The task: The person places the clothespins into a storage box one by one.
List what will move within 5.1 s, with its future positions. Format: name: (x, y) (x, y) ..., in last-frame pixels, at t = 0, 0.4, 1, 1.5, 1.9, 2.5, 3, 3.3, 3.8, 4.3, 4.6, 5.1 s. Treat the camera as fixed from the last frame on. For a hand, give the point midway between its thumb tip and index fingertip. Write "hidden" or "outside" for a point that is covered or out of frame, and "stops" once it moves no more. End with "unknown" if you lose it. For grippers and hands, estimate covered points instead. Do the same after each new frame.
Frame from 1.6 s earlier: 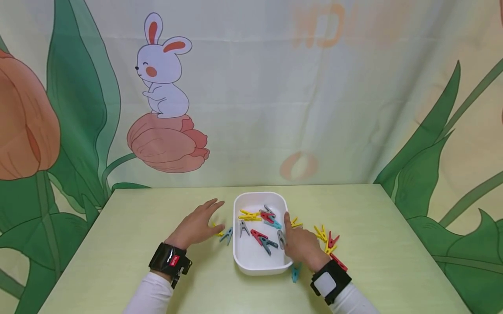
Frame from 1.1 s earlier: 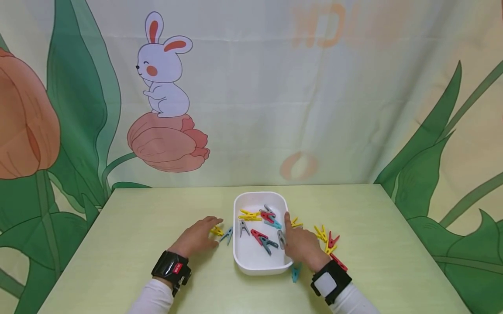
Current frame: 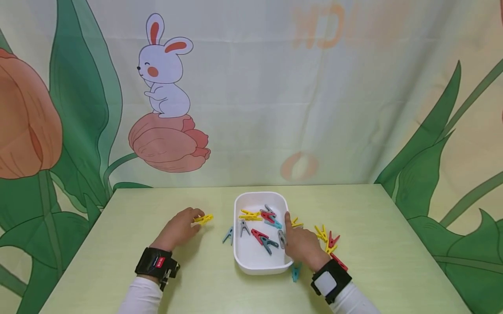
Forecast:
yellow clothespin: (204, 219) (208, 202) (226, 191) (251, 199) (262, 209) (265, 220) (273, 235) stops
left hand: (203, 215) (208, 201) (225, 191) (245, 199) (255, 207) (258, 217) (257, 224) (252, 217) (235, 210) (228, 214) (227, 221) (226, 230)

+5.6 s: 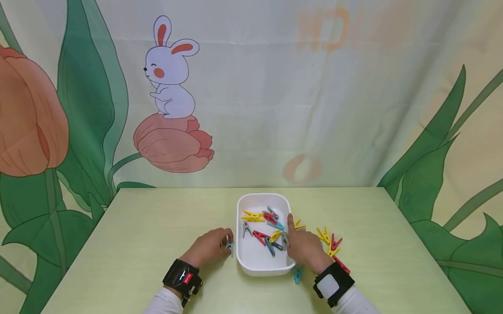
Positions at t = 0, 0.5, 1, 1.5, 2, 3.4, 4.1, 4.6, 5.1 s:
gray-blue clothespin: (229, 245) (227, 247) (219, 226) (234, 213) (254, 222) (247, 249) stops
left hand: (227, 238) (224, 235) (217, 219) (230, 209) (248, 215) (231, 212) (237, 215) stops

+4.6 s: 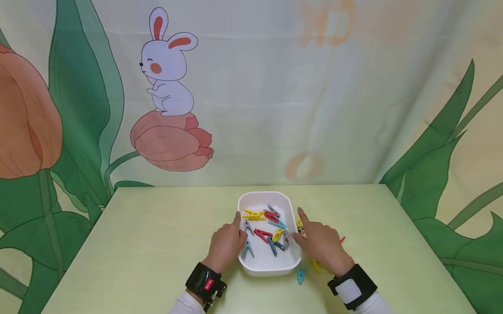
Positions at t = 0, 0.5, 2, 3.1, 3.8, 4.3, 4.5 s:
red clothespin: (344, 265) (344, 265) (343, 264) (312, 206) (274, 217) (273, 221) (263, 233)
right hand: (286, 215) (311, 223) (327, 253) (297, 203) (265, 211) (262, 216) (259, 217)

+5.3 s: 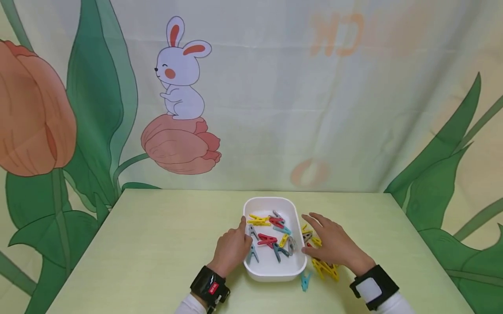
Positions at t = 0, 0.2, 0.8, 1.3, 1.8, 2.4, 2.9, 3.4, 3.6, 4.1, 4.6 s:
yellow clothespin: (338, 261) (338, 261) (338, 261) (338, 261) (338, 267) (340, 270) (343, 266) (351, 247) (349, 239) (336, 221) (319, 209)
right hand: (291, 225) (298, 229) (311, 247) (316, 256) (320, 259) (324, 260) (326, 257) (332, 240) (331, 235) (320, 220) (305, 209)

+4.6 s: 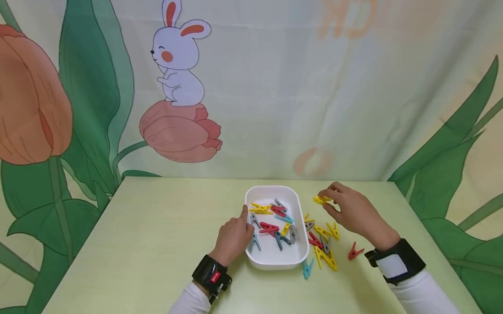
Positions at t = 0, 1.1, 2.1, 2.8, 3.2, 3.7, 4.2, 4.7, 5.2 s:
yellow clothespin: (322, 200) (284, 199) (269, 213) (265, 245) stops
right hand: (307, 199) (275, 198) (259, 209) (261, 208) (280, 210) (299, 222) (306, 233) (307, 243) (309, 243)

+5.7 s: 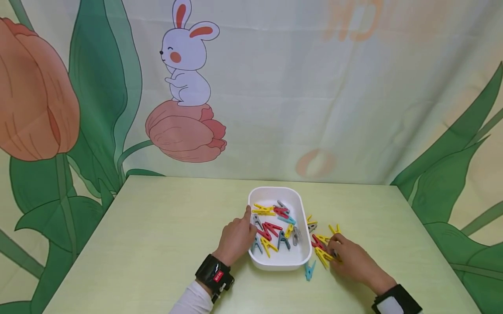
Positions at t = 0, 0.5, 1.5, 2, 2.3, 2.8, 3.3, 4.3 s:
yellow clothespin: (336, 257) (337, 254) (337, 244) (334, 223) (318, 212) (294, 205) (278, 210) (270, 230)
right hand: (314, 248) (314, 249) (315, 239) (311, 220) (298, 211) (277, 206) (264, 210) (269, 210)

